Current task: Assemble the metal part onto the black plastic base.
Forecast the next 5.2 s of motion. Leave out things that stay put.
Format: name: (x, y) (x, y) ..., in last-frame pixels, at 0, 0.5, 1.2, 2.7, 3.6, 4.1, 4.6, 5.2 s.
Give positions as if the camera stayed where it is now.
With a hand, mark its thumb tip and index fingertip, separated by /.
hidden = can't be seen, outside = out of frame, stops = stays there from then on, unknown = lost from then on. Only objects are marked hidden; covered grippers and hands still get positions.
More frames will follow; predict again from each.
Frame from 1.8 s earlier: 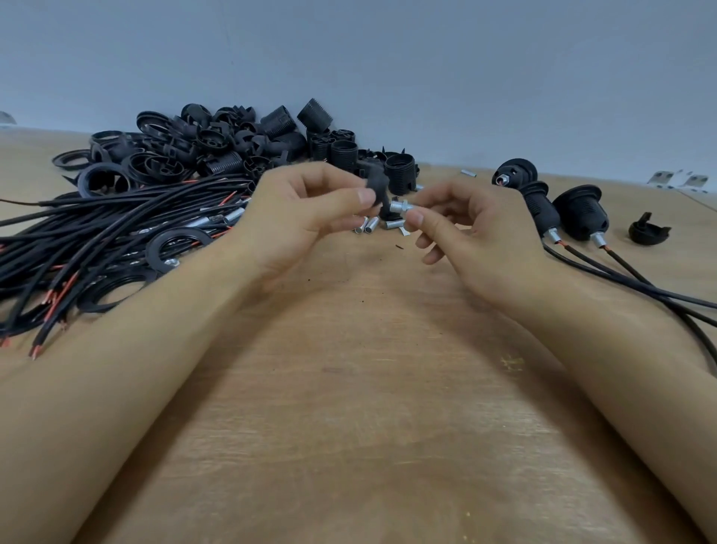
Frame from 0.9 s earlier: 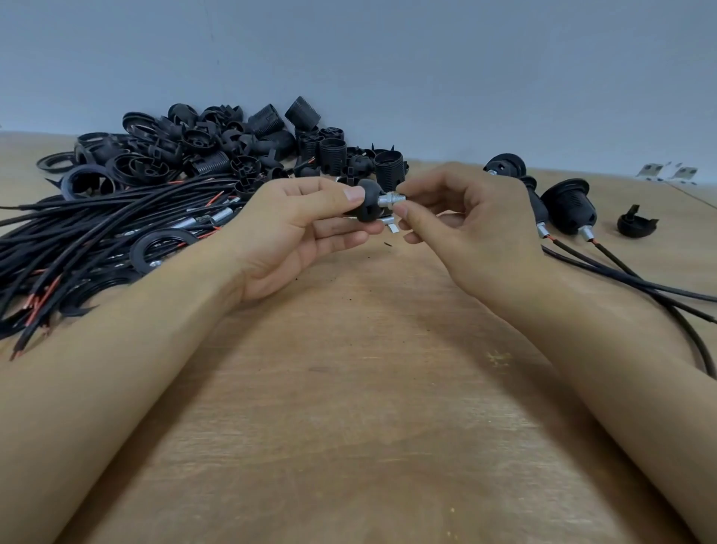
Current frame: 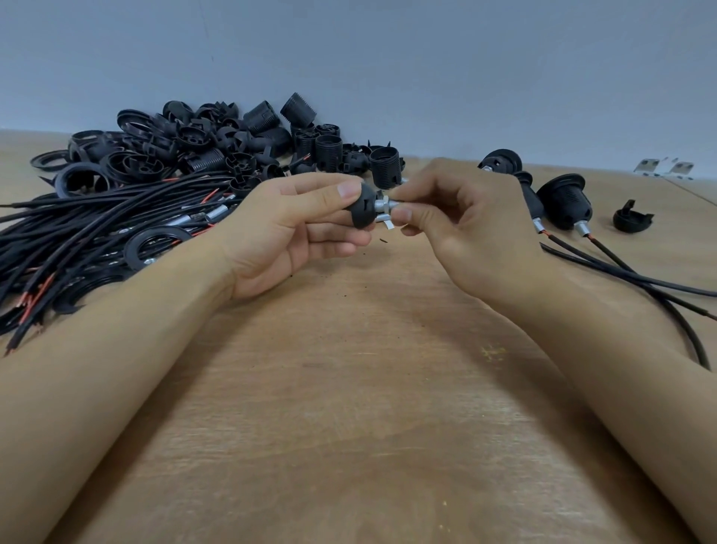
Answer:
left hand: (354, 188)/(369, 195) (357, 210)/(369, 181) (351, 196)/(379, 206) (353, 177)/(381, 213) (363, 219)/(382, 182) (360, 212)/(376, 180) (362, 218)/(378, 188) (360, 216)/(376, 188)
right hand: (396, 206)/(391, 203) (391, 200)/(396, 210) (396, 208)/(390, 213) (390, 210)/(392, 216) (399, 173)/(396, 244) (395, 174)/(394, 234) (385, 195)/(391, 220) (389, 184)/(394, 212)

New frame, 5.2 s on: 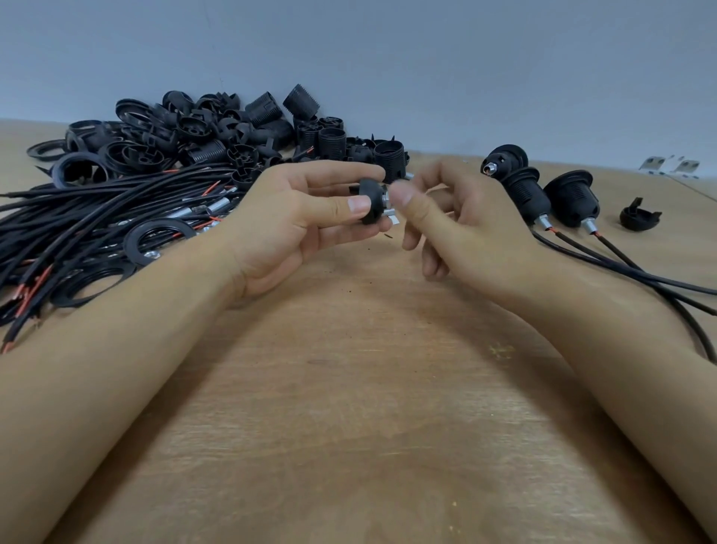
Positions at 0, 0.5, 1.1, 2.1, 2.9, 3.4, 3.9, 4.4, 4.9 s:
black plastic dome base cap: (371, 201) (376, 205) (375, 203) (374, 203) (378, 225) (380, 236) (370, 251) (368, 228) (352, 222)
threaded metal tube with nut: (388, 200) (400, 206) (394, 205) (389, 203) (399, 224) (392, 223) (388, 224) (383, 226) (378, 229)
left hand: (367, 210)/(383, 181) (372, 213)/(388, 184) (371, 210)/(389, 182) (371, 207)/(387, 180) (371, 190)/(371, 226) (357, 228)/(366, 216) (389, 261)/(382, 237) (376, 247)/(379, 214) (370, 237)/(371, 215)
right hand: (397, 177)/(401, 206) (414, 157)/(413, 232) (396, 176)/(407, 221) (395, 186)/(393, 219) (392, 192)/(392, 235) (394, 217)/(394, 218) (377, 225)/(374, 228) (384, 222)/(382, 223) (457, 195)/(458, 192)

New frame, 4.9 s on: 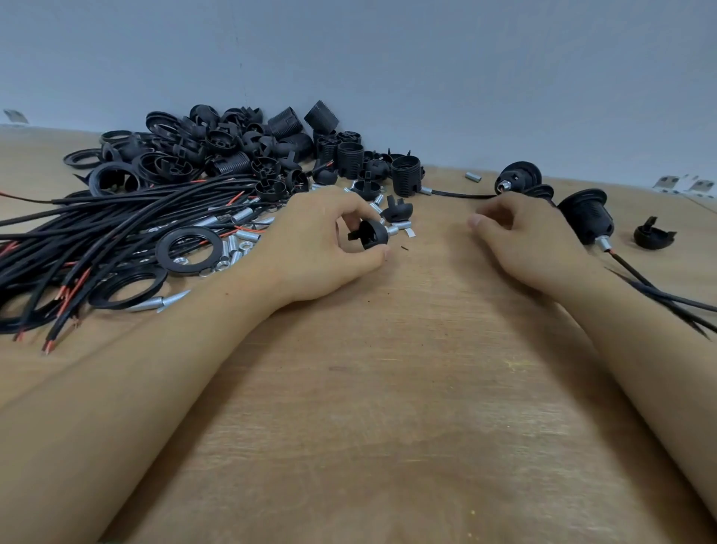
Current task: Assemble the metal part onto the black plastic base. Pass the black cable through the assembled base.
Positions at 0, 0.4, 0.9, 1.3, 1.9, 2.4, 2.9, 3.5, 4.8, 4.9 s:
black plastic dome base cap: (372, 234) (373, 240) (321, 179) (402, 242) (420, 229) (453, 189) (443, 193) (433, 195) (432, 190) (430, 188)
threaded metal tube with nut: (397, 241) (392, 243) (406, 239) (417, 236) (439, 226) hidden hidden hidden (450, 197) (450, 195)
black cable with red and black wires: hidden hidden hidden hidden (212, 113) (157, 2) (257, 132) (261, 132) (270, 145) (269, 143)
left hand: (388, 249)/(390, 228) (388, 252)/(388, 233) (340, 190)/(308, 157) (214, 179)/(182, 166) (241, 101)/(245, 97) outside/(179, 10) (265, 98)/(261, 131) (265, 99)/(257, 124) (269, 113)/(276, 148) (268, 112)/(272, 148)
right hand: (473, 211)/(474, 207) (437, 189)/(426, 194) (316, 155)/(330, 197) (416, 231)/(415, 226) (441, 221)/(436, 216) (469, 193)/(455, 178) (459, 198)/(454, 187) (446, 204)/(433, 188) (452, 203)/(444, 185) (454, 200)/(446, 182)

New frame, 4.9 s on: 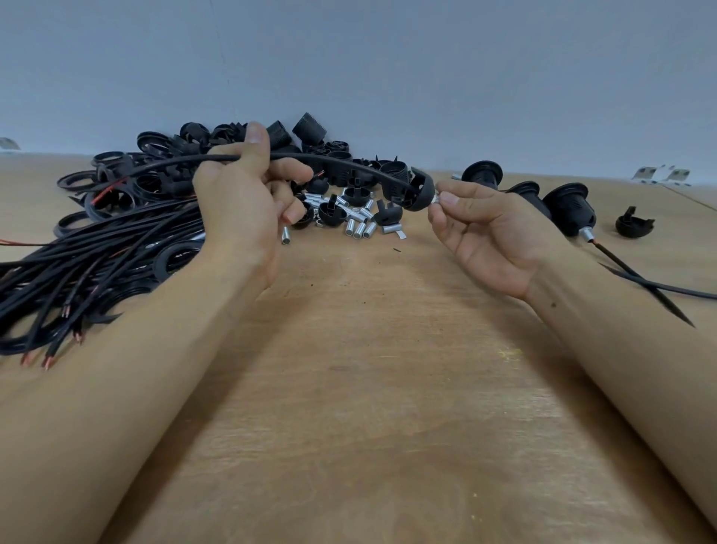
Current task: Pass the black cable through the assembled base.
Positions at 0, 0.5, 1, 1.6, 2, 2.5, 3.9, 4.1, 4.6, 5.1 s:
black plastic dome base cap: (417, 191) (430, 188) (383, 221) (445, 177) (484, 153) (473, 239) hidden (462, 270) (457, 196) (420, 245)
threaded metal tube with nut: (436, 196) (419, 214) (401, 234) (428, 192) hidden hidden hidden (443, 264) (440, 255) (437, 246)
black cable with red and black wires: (260, 156) (277, 158) (310, 168) (437, 190) (455, 168) (443, 222) (439, 243) (429, 259) (494, 164) (477, 254)
left hand: (257, 127)/(263, 161) (285, 127)/(280, 159) (331, 149)/(329, 173) (419, 225)/(410, 224) (392, 192)/(403, 255) (360, 198)/(359, 249) (359, 177)/(361, 196) (314, 154)/(321, 172) (378, 177)/(387, 213) (385, 238)/(392, 262)
right hand: (440, 201)/(431, 184) (441, 210)/(425, 181) (412, 246)/(393, 233) (410, 194)/(388, 212) (449, 154)/(449, 170) (450, 212)/(506, 267) (388, 220)/(377, 208) (411, 233)/(426, 238) (456, 157)/(452, 168) (411, 197)/(421, 220)

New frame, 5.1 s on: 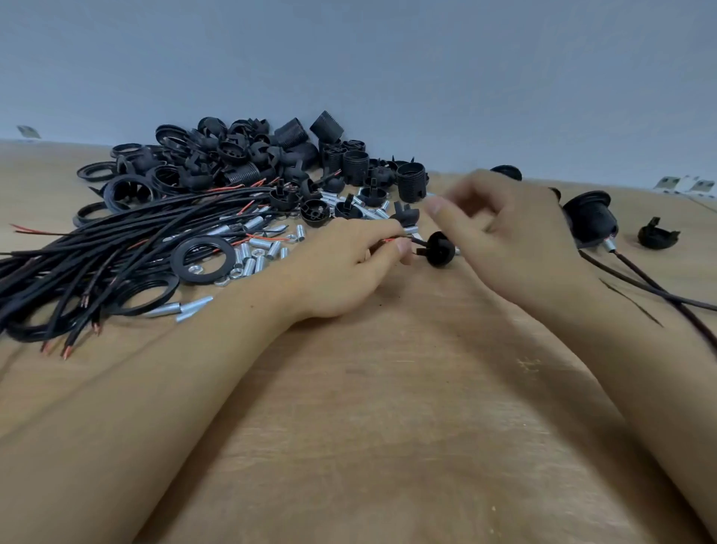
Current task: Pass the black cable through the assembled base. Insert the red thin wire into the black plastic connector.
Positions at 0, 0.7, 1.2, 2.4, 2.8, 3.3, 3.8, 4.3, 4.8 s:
black plastic dome base cap: (439, 249) (455, 275) (460, 279) (456, 277) (453, 272) (454, 246) (449, 236) hidden hidden
black cable with red and black wires: (499, 260) (482, 287) (489, 288) (491, 282) (493, 280) (502, 266) (504, 274) (495, 270) (501, 274)
black cylindrical socket connector: hidden hidden hidden (380, 236) (387, 246) (367, 232) (368, 234) (360, 236) (367, 240)
left hand: (404, 241)/(410, 264) (328, 210)/(321, 187) (286, 194)/(272, 178) (373, 190)/(360, 201) (385, 192)/(395, 212) (351, 159)/(372, 218) (350, 164)/(378, 222) (345, 170)/(373, 223) (356, 175)/(370, 227)
right hand: (433, 200)/(441, 224) (419, 225)/(418, 223) (418, 224)/(423, 233) (424, 216)/(424, 230) (417, 202)/(421, 220) (404, 206)/(405, 214) (399, 205)/(399, 213) (390, 225)/(388, 228) (389, 231)/(397, 237)

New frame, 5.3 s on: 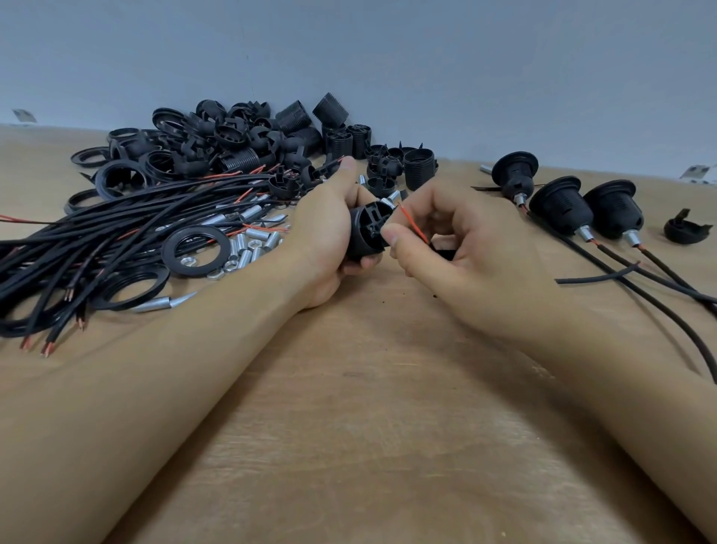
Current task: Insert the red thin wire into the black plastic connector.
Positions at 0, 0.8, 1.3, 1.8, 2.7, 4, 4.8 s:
black plastic dome base cap: hidden hidden (427, 269) (430, 278) (440, 290) (456, 278) (447, 284)
black cable with red and black wires: (510, 276) (505, 286) (503, 283) (502, 292) (514, 296) (528, 300) (533, 300)
left hand: (354, 158)/(371, 216) (337, 160)/(372, 226) (328, 154)/(363, 204) (322, 150)/(356, 202) (340, 148)/(369, 201) (347, 155)/(379, 210) (348, 148)/(375, 203)
right hand: (389, 227)/(395, 233) (377, 239)/(385, 247) (401, 200)/(383, 188) (401, 206)/(391, 203) (400, 214)/(395, 220) (442, 298)/(427, 277) (402, 224)/(408, 239)

